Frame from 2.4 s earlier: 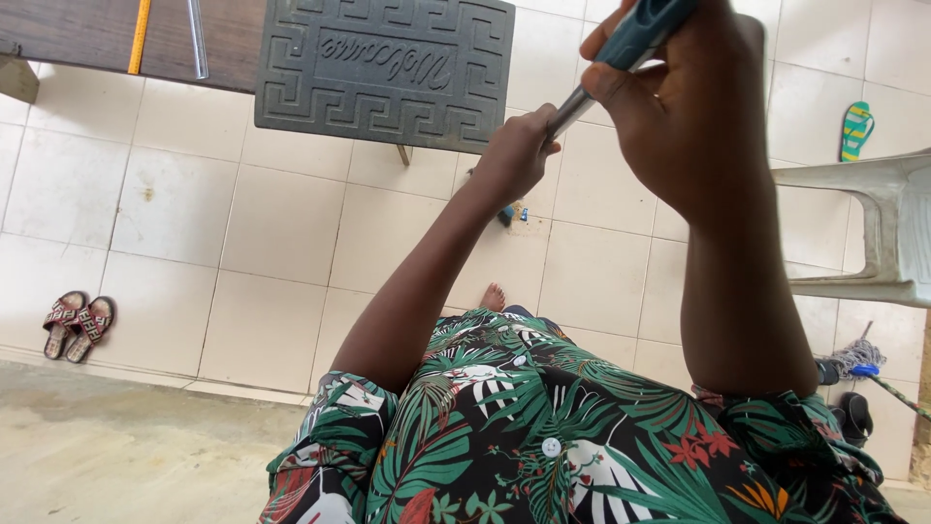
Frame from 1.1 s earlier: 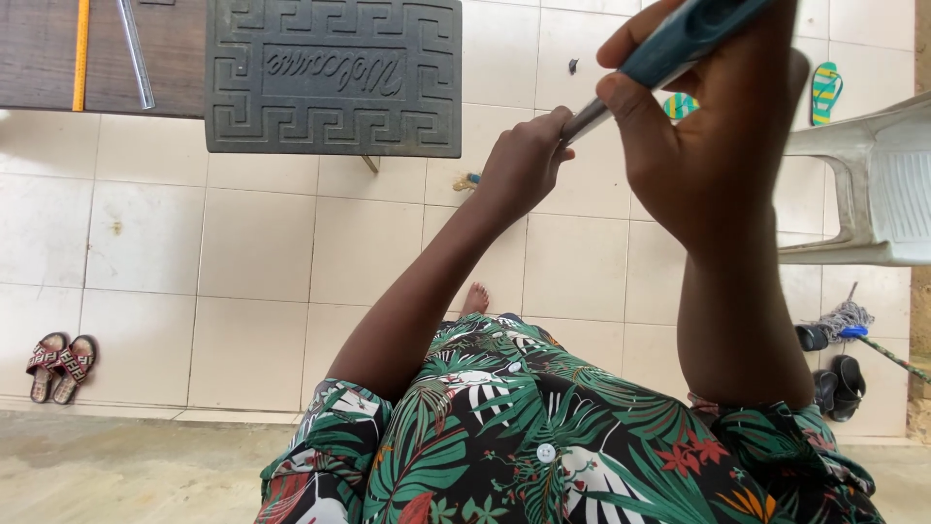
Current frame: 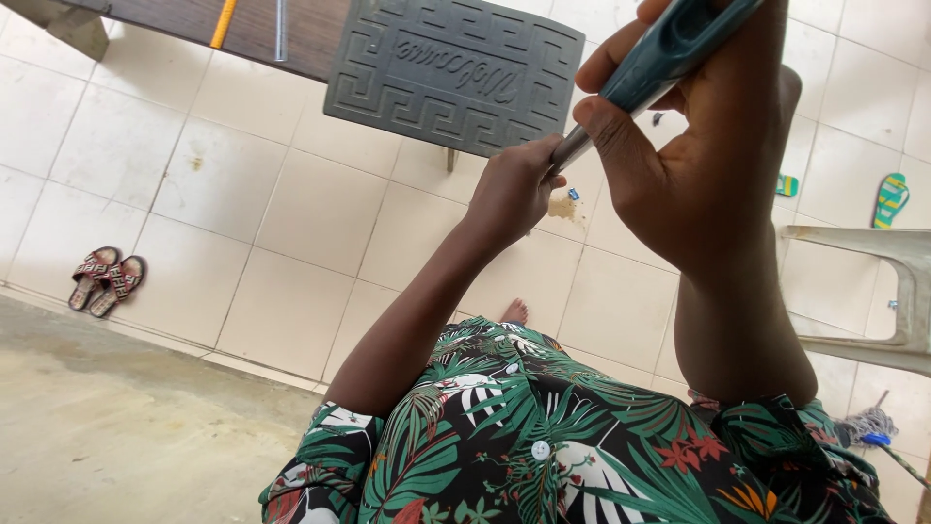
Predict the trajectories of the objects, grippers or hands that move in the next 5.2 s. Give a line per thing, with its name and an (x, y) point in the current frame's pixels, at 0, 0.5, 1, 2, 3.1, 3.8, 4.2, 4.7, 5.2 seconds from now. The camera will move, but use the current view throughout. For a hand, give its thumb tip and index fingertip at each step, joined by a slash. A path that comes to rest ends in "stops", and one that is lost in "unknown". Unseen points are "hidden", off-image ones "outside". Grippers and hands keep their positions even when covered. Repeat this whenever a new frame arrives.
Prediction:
broom with metal handle and teal head: (564, 153) (358, 142) (222, 107) outside outside outside outside outside outside
left hand: (558, 172)/(561, 159) (419, 165)/(412, 153) (305, 125)/(298, 107) outside outside outside outside outside outside
right hand: (591, 95)/(661, 41) (336, 76)/(341, 11) (188, 72)/(152, 9) outside outside outside outside outside outside

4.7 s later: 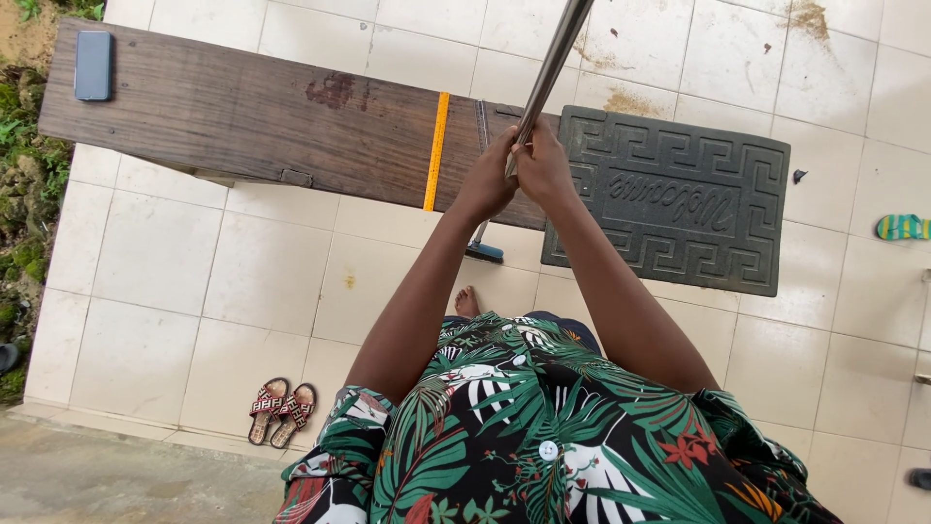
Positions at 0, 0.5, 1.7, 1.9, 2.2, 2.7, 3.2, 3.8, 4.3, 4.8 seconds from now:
left hand: (520, 174)/(515, 123) (523, 167)/(506, 122) (642, 345)/(686, 315) (703, 330)/(728, 299) (686, 315)/(714, 297) (648, 287)/(658, 291) (609, 250)/(614, 250) (573, 251)/(578, 245) (550, 241)/(532, 241) (525, 238)/(492, 244)
right hand: (517, 144)/(523, 121) (514, 156)/(525, 133) (684, 317)/(705, 273) (731, 345)/(755, 307) (785, 357)/(798, 333) (773, 347)/(781, 333) (752, 303)/(752, 297) (725, 286)/(725, 283) (726, 255)/(731, 255) (730, 275)/(755, 263)

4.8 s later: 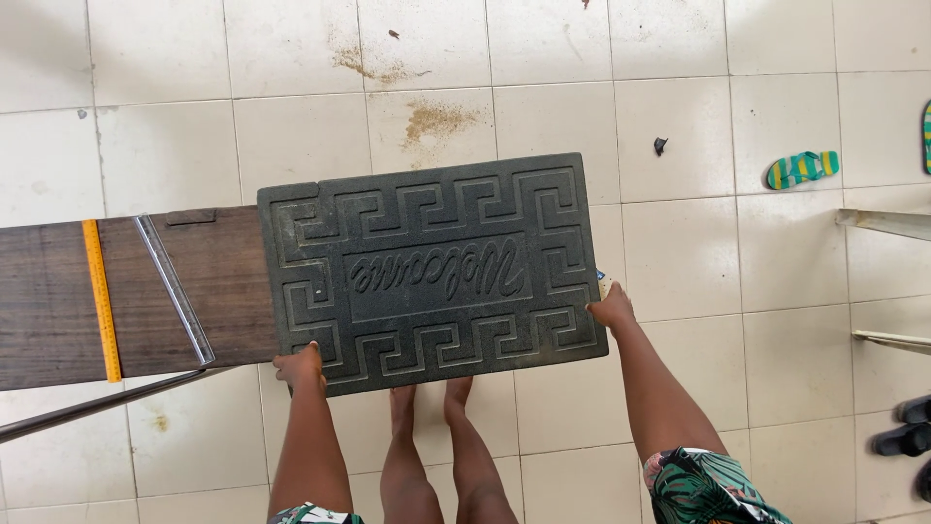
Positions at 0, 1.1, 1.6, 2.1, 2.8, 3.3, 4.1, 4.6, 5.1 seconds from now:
dark grey Welcome doormat: (433, 272) (441, 278) (449, 317) (519, 481) outside outside outside outside outside
left hand: (314, 343)/(276, 361) (288, 349)/(278, 357) (284, 328)/(265, 328) (352, 366)/(333, 357) (486, 431)/(478, 405) (600, 509)/(594, 481) outside/(804, 516) outside/(910, 518) outside
right hand: (587, 307)/(614, 282) (590, 324)/(610, 311) (612, 343)/(636, 328) outside outside outside outside outside outside

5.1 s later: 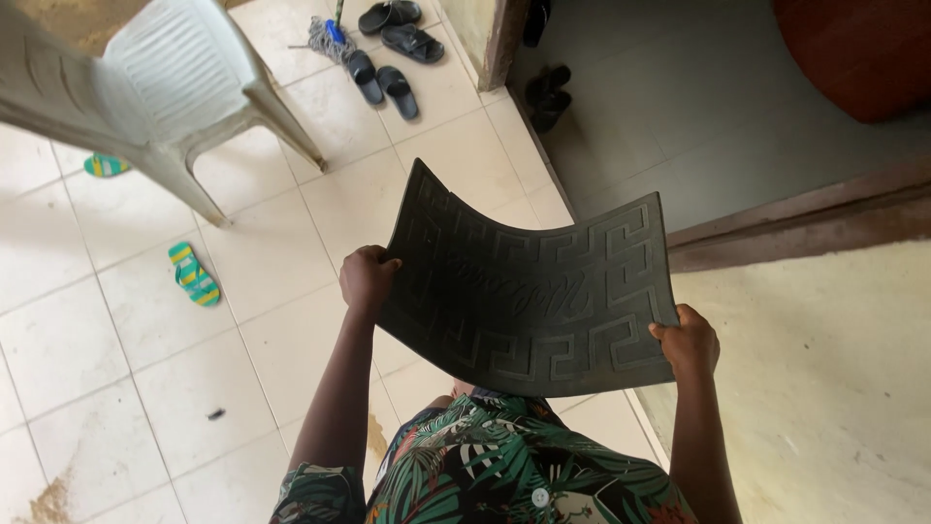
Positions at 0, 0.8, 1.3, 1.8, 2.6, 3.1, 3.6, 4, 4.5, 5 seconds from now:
dark grey Welcome doormat: (521, 298) (543, 145) (553, 85) (551, 103) (545, 137) (517, 175) (512, 181) (517, 177) (512, 169) (512, 169)
left hand: (398, 262)/(387, 256) (429, 149)/(423, 143) (452, 106)/(442, 104) (454, 116)/(448, 113) (446, 142)/(443, 136) (418, 152)/(420, 153) (412, 156)/(410, 156) (426, 159)/(422, 154) (443, 178)/(441, 171) (460, 187)/(463, 181)
right hand: (650, 328)/(661, 328) (616, 302)/(627, 305) (568, 317)/(579, 317) (535, 293)/(544, 295) (523, 282)/(529, 284) (490, 329)/(493, 326) (495, 334)/(498, 333) (494, 316)/(495, 322) (490, 286)/(503, 293) (494, 241)/(503, 240)

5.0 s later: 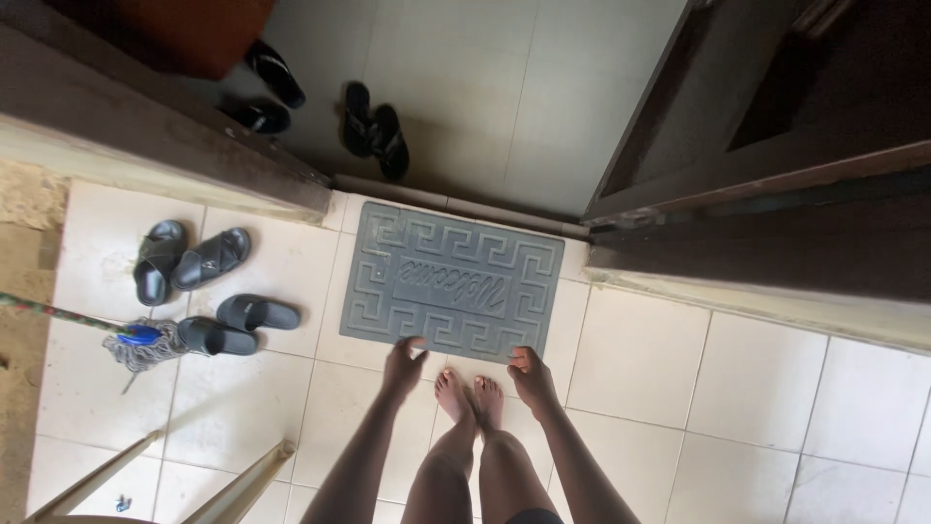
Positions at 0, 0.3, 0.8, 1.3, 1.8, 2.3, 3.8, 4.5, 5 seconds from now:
left hand: (426, 350)/(420, 337) (469, 363)/(464, 335) (322, 410)/(375, 351) (359, 428)/(393, 361) (280, 408)/(307, 305) (266, 501)/(272, 389) outside outside outside
right hand: (511, 365)/(515, 349) (473, 368)/(471, 351) outside/(363, 429) (357, 367)/(351, 316) (343, 404)/(283, 367) (358, 512)/(294, 476) outside outside outside

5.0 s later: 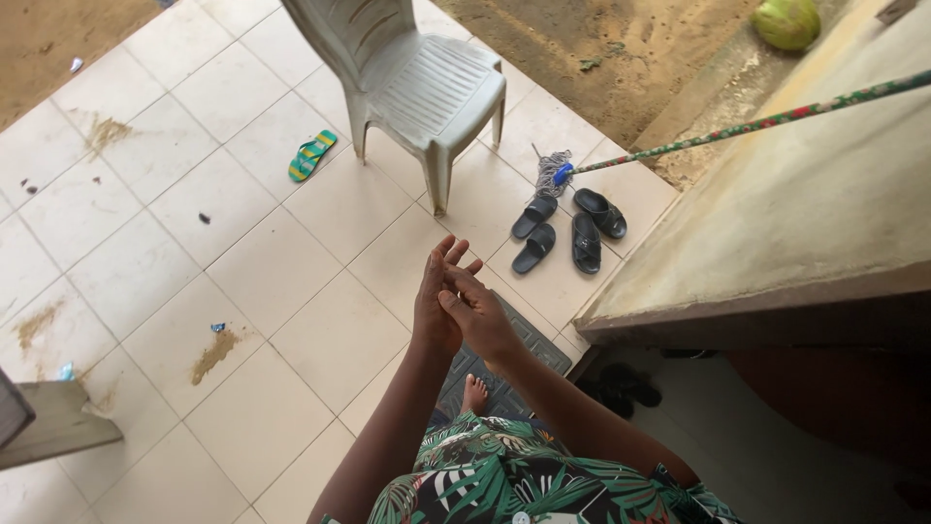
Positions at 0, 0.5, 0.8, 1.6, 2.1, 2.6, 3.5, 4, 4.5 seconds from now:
left hand: (431, 256)/(451, 239) (365, 286)/(372, 262) (287, 331)/(298, 303) (147, 448)/(159, 414) (87, 477)/(102, 443) (76, 504)/(84, 475) outside outside outside
right hand: (444, 292)/(434, 269) (370, 311)/(367, 281) (296, 355)/(293, 323) (155, 473)/(152, 445) (109, 493)/(100, 472) (95, 515)/(89, 503) outside outside outside

